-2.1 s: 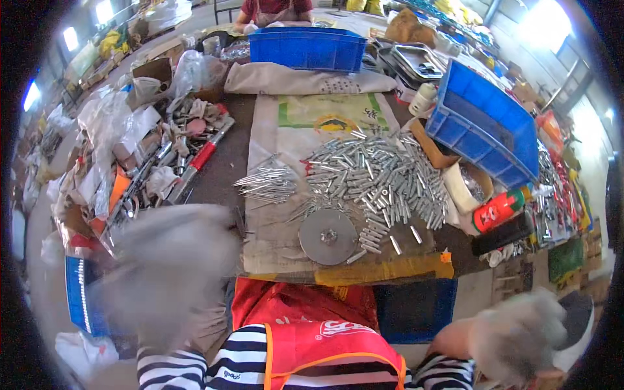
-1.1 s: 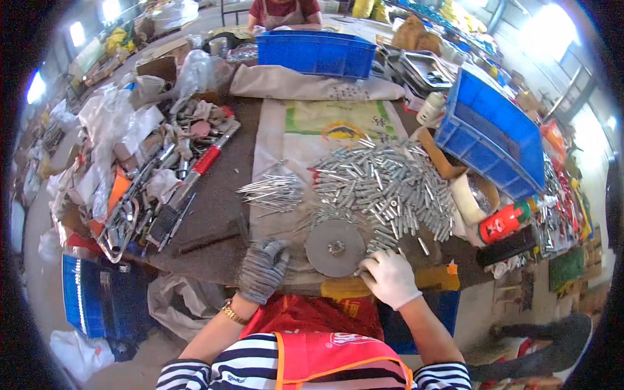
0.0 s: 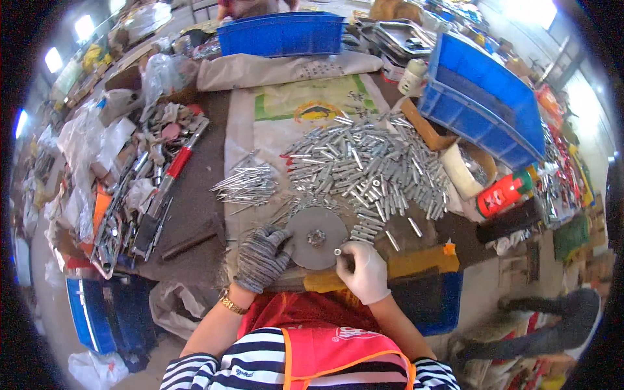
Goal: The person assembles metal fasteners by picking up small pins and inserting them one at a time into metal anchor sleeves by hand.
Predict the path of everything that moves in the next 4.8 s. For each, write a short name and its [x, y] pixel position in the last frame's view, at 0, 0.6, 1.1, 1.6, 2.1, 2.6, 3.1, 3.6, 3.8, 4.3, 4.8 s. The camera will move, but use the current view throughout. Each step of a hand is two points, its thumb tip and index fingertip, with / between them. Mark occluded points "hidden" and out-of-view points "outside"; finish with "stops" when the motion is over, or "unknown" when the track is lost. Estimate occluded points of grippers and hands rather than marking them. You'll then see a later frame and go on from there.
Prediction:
metal anchor sleeve: [338, 253] hidden hidden hidden hidden hidden hidden [362, 243] [361, 246] [345, 255] [321, 254]
thin metal rod: hidden hidden hidden hidden hidden hidden hidden hidden hidden [299, 238] [303, 252]
left hand: [291, 247]/[290, 233] [270, 233]/[274, 225] [261, 229]/[264, 222] [268, 232]/[270, 224] [280, 238]/[282, 228] [287, 242]/[288, 232] [283, 237]/[284, 226] [267, 220]/[264, 209] [276, 216]/[274, 206] [278, 249]/[282, 237] [285, 259]/[288, 248]
right hand: [340, 259]/[347, 248] [430, 340]/[428, 347] [381, 325]/[366, 324] [391, 325]/[378, 325] [374, 333]/[372, 337] [370, 295]/[372, 297] [394, 307]/[393, 305] [366, 249]/[374, 240] [363, 252]/[369, 243] [347, 259]/[355, 250] [326, 262]/[329, 253]

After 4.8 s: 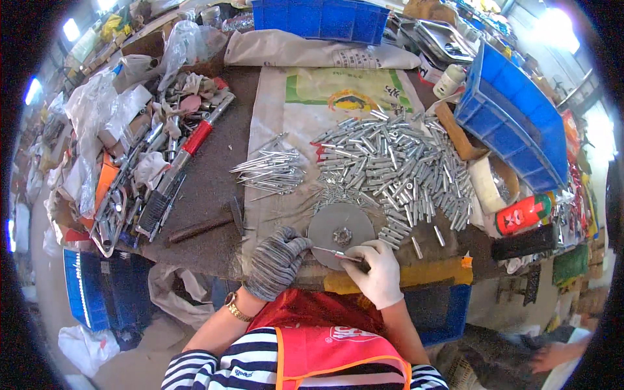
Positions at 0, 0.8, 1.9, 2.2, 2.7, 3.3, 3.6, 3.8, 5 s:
thin metal rod: [324, 250] [324, 255] hidden hidden hidden hidden hidden [313, 243] [313, 245]
left hand: [304, 255]/[308, 244] [303, 260]/[310, 250] [346, 222]/[342, 209] [345, 220]/[339, 209] [332, 259]/[341, 248] [344, 265]/[354, 251] [340, 266]/[356, 245] [330, 265]/[345, 249] [216, 235]/[210, 220]
right hand: [347, 263]/[352, 254] [348, 267]/[350, 257] [345, 265]/[348, 256] [344, 264]/[347, 254] [342, 263]/[346, 256] [343, 263]/[351, 257] [342, 265]/[348, 257] [343, 264]/[352, 256] [345, 260]/[339, 246]

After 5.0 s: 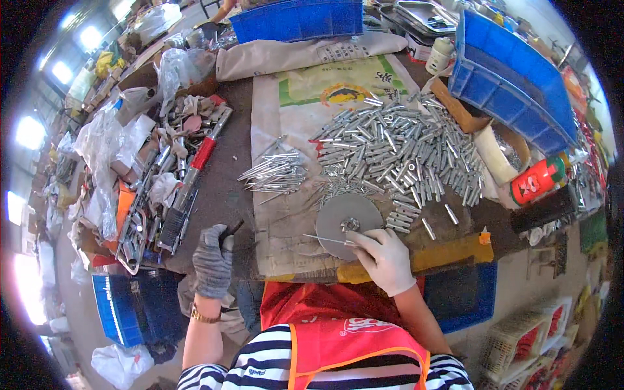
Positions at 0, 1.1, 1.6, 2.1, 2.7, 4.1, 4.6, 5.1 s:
metal anchor sleeve: [351, 244] hidden [356, 244] [353, 244] [496, 294] hidden hidden hidden
thin metal rod: [324, 239] [314, 237] [323, 238] [327, 239] [505, 277] hidden hidden hidden
hammer with dark handle: [230, 232] [311, 264] [322, 263] [272, 234] [264, 229] hidden hidden hidden
left hand: [232, 241]/[224, 227] [312, 275]/[328, 243] [309, 270]/[333, 246] [265, 249]/[277, 229] [254, 240]/[251, 221] [471, 173]/[486, 157] [516, 171]/[511, 157] [495, 157]/[496, 140]
right hand: [358, 250]/[349, 237] [356, 250]/[358, 226] [359, 249]/[358, 225] [353, 254]/[350, 245] [493, 292]/[498, 293] [512, 252]/[519, 244] [509, 176]/[510, 183] [496, 161]/[499, 168]

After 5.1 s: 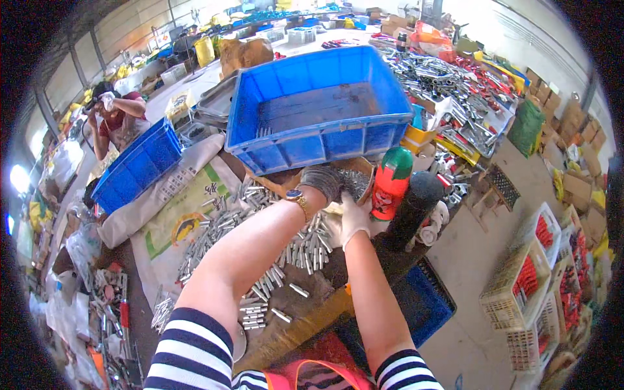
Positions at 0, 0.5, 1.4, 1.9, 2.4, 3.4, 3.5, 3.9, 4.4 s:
small metal scoop: hidden hidden hidden hidden hidden [296, 201] [269, 220] [193, 311] [197, 322]
bunch of small pins: hidden hidden hidden hidden hidden [302, 201] [274, 219] [195, 310] [215, 319]
left hand: [347, 190]/[343, 171] [333, 186]/[337, 181] [345, 196]/[342, 188] [351, 190]/[348, 182] [357, 196]/[358, 173] [286, 234]/[300, 215] [255, 258]/[267, 239] [184, 345]/[189, 325] [186, 344]/[198, 335]
right hand: [345, 197]/[359, 196] [351, 205]/[370, 199] [344, 210]/[360, 199] [345, 212]/[366, 197] [349, 210]/[370, 197] [353, 200]/[372, 191] [360, 200]/[380, 191] stops

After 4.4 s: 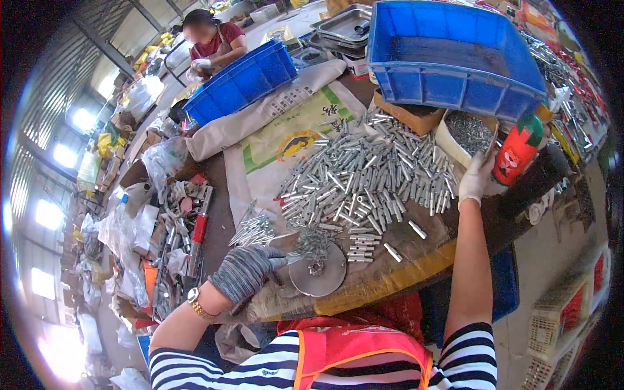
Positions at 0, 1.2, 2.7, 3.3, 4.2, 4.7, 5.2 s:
small metal scoop: [290, 246] hidden [467, 133] [458, 137] [289, 258] [277, 250] [396, 165]
bunch of small pins: hidden hidden hidden [456, 135] [293, 257] [309, 257] [309, 257]
left hand: [270, 269]/[287, 260] [458, 135]/[453, 129] [465, 157]/[470, 140] [442, 159]/[453, 152] [268, 282]/[284, 273] [266, 268]/[265, 263] [371, 197]/[390, 188]
right hand: [479, 152]/[493, 150] [463, 159]/[485, 155] [463, 162]/[485, 155] [464, 159]/[483, 156] [475, 152]/[487, 151] [476, 152]/[488, 151] [469, 152]/[487, 153]

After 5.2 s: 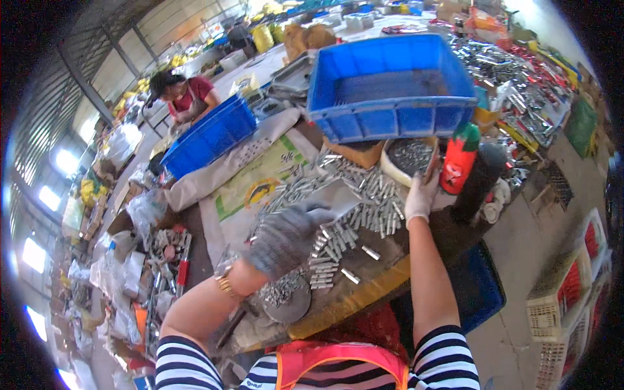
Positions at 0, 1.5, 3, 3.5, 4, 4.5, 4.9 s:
small cardboard box of pins: [409, 161] [394, 168] stops
metal anchor sleeve: [350, 276] [347, 272] [288, 312] stops
left hand: [315, 229]/[331, 219] [237, 299]/[234, 295] [276, 325]/[277, 316] [278, 325]/[283, 316] [278, 325]/[282, 316] [281, 320]/[280, 311] [285, 311]/[284, 304]
right hand: [417, 172]/[437, 169] [362, 272]/[369, 263] [309, 317]/[303, 311] [309, 318]/[303, 310] [309, 318]/[303, 309] [307, 318]/[303, 309] [304, 318]/[302, 311]

